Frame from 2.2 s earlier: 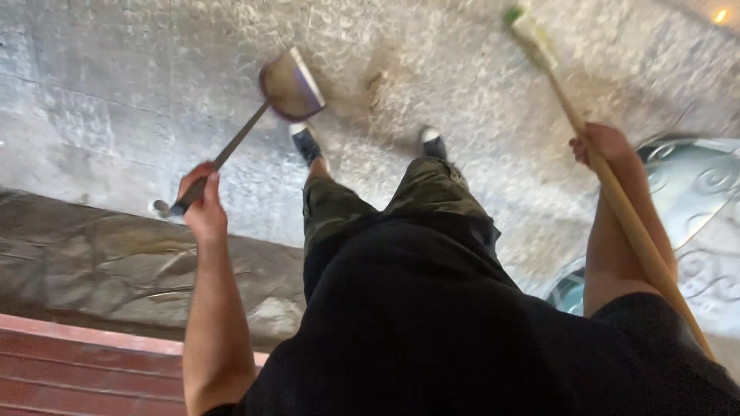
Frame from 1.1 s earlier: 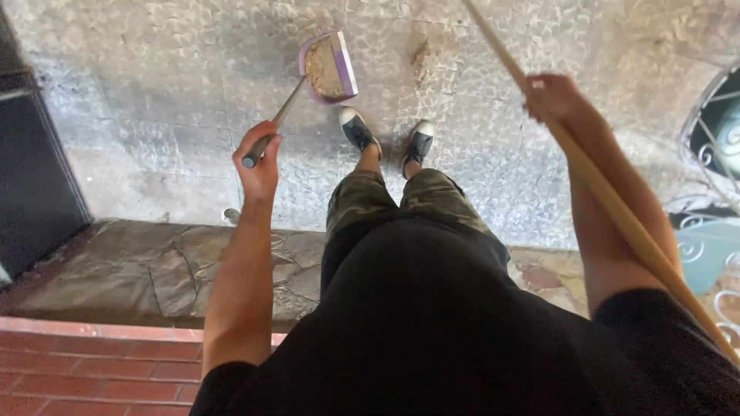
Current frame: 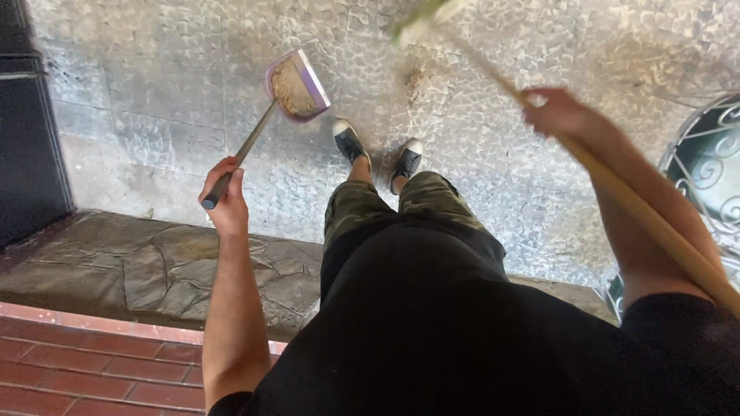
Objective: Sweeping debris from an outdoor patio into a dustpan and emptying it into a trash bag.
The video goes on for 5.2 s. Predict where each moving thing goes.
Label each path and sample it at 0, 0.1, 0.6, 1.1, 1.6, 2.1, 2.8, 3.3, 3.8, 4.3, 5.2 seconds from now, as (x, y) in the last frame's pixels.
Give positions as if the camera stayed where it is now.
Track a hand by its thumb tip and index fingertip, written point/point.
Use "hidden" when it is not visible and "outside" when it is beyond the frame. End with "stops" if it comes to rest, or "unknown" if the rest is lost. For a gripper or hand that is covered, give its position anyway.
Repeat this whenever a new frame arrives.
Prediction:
purple long-handled dustpan: (296, 87) (306, 82) (349, 80) (378, 56) (365, 38) (356, 36) (341, 36) (345, 39) (348, 45) (329, 57) (296, 54)
green broom with wooden handle: (546, 121) (570, 94) (534, 156) (556, 142) (554, 145) (480, 140) (466, 151) (477, 154) (495, 165) (446, 181) (457, 158)
left hand: (239, 169)/(237, 169) (247, 165)/(244, 163) (312, 129)/(306, 125) (372, 84)/(368, 82) (371, 76)/(367, 78) (361, 73)/(360, 75) (349, 76)/(353, 73) (350, 76)/(347, 74) (342, 78)/(337, 79) (329, 98)/(322, 94) (281, 93)/(278, 87)
right hand: (527, 112)/(520, 93) (547, 77)/(544, 66) (520, 138)/(522, 125) (546, 133)/(541, 133) (541, 143)/(540, 134) (466, 131)/(464, 120) (455, 140)/(454, 127) (467, 143)/(465, 126) (487, 154)/(482, 141) (436, 169)/(436, 156) (449, 147)/(445, 131)

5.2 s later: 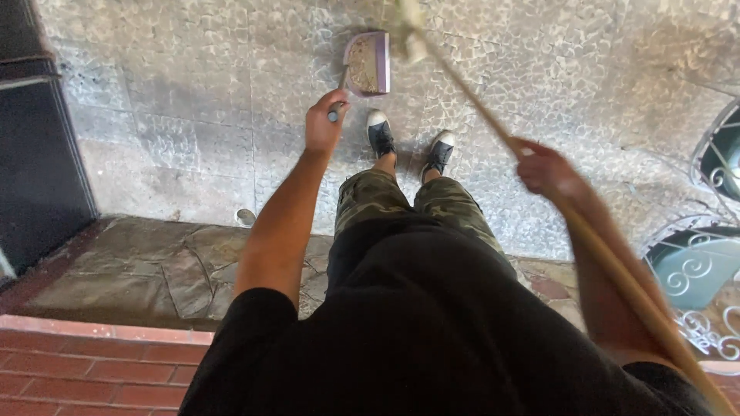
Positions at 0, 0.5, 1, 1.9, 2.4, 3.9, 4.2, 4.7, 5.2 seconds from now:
purple long-handled dustpan: (367, 62) (363, 68) (362, 91) outside outside outside outside outside (413, 19)
green broom with wooden handle: (532, 168) (512, 149) (561, 103) (419, 70) (392, 78) (110, 16) (250, 134) (429, 222) (417, 234)
left hand: (349, 103)/(346, 97) (343, 108)/(341, 101) (306, 118)/(305, 115) (202, 26)/(200, 23) (195, 29)/(194, 25) outside outside outside outside
right hand: (525, 157)/(518, 139) (503, 146)/(496, 126) (547, 103)/(540, 81) (401, 62)/(410, 45) (377, 64)/(378, 44) outside (235, 122)/(257, 100) (425, 209)/(441, 196) (419, 224)/(432, 209)

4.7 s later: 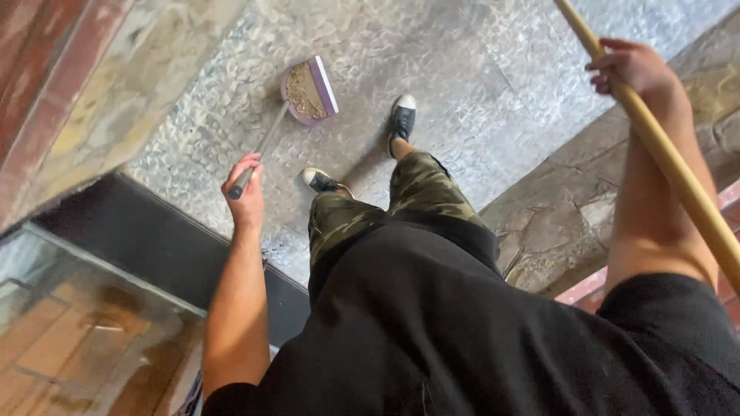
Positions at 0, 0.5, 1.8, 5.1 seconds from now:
purple long-handled dustpan: (308, 91) outside outside hidden
green broom with wooden handle: (610, 76) (608, 98) outside hidden
left hand: (259, 165)/(259, 165) (335, 40)/(339, 34) (606, 49)/(678, 27) unknown
right hand: (594, 70)/(594, 45) (602, 88)/(597, 66) (726, 65)/(719, 55) unknown

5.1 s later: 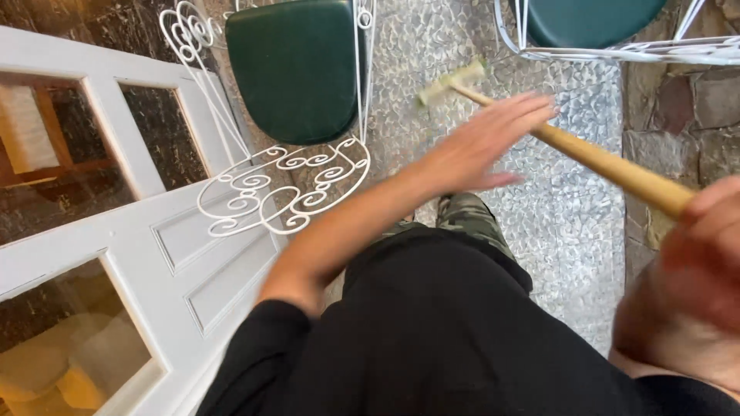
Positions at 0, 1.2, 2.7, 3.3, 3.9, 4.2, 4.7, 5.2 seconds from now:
green broom with wooden handle: (553, 136) (515, 136) (508, 175) (643, 302) (724, 405) (678, 412) (596, 389) (493, 329)
left hand: (523, 167)/(542, 117) (504, 140)/(505, 141) (514, 156)/(503, 149) (627, 269)/(620, 273) (680, 350)/(678, 361) (648, 373)/(646, 380) (584, 331)/(581, 335) (500, 275)/(497, 280)
right hand: (730, 233)/(696, 272) (651, 212)/(631, 228) (554, 289)/(544, 295) outside outside outside outside outside

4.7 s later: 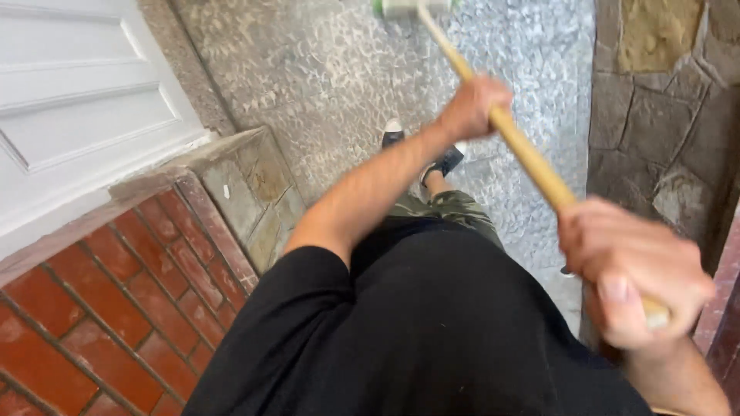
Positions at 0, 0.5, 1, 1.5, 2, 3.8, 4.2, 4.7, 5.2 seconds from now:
green broom with wooden handle: (491, 106) (340, 33) (318, 90) (465, 200) (604, 214) (472, 277) (549, 310) (601, 269) (601, 370)
left hand: (506, 100)/(501, 105) (393, 31)/(386, 34) (380, 63)/(378, 83) (490, 168)/(484, 182) (593, 167)/(589, 175) (489, 223)/(480, 228) (559, 249)/(553, 257) (596, 221)/(596, 218) (597, 286)/(594, 296)
right hand: (607, 262)/(601, 294) (367, 156)/(392, 182) (445, 318)/(480, 317) (560, 396)/(582, 391) (692, 383)/(674, 381) outside outside (619, 389)/(611, 394) outside

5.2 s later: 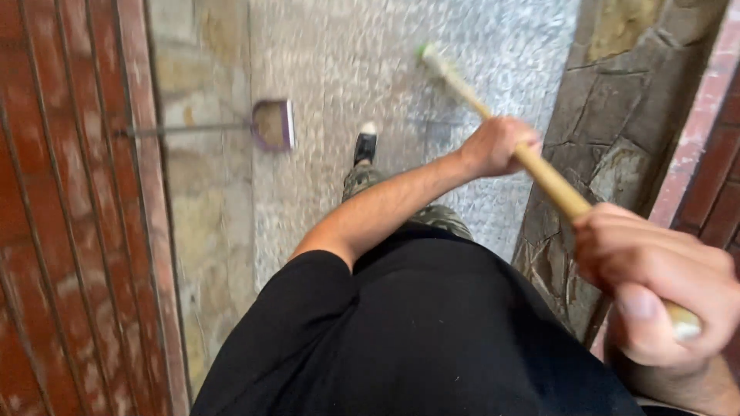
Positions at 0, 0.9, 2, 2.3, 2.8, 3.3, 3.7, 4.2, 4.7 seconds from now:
purple long-handled dustpan: (272, 125) (272, 125) (268, 124) (293, 109) (344, 94) (344, 96) (341, 99) (328, 99) (320, 106)
green broom with wooden handle: (518, 148) (462, 137) (443, 145) (485, 114) (468, 120) (433, 131) (408, 138) (399, 138) (419, 169)
left hand: (532, 148)/(525, 159) (286, 165)/(274, 159) (202, 138)/(200, 130) (230, 124)/(229, 119) (304, 97)/(303, 89) (307, 100)/(308, 93) (305, 101)/(305, 95) (283, 104)/(282, 98) (270, 114)/(270, 109)
right hand: (626, 292)/(603, 300) (447, 141)/(457, 127) (423, 136)/(428, 136) (474, 104)/(470, 115) (454, 114)/(456, 110) (414, 120)/(418, 116) (392, 131)/(394, 126) (385, 133)/(388, 124) (403, 158)/(406, 150)

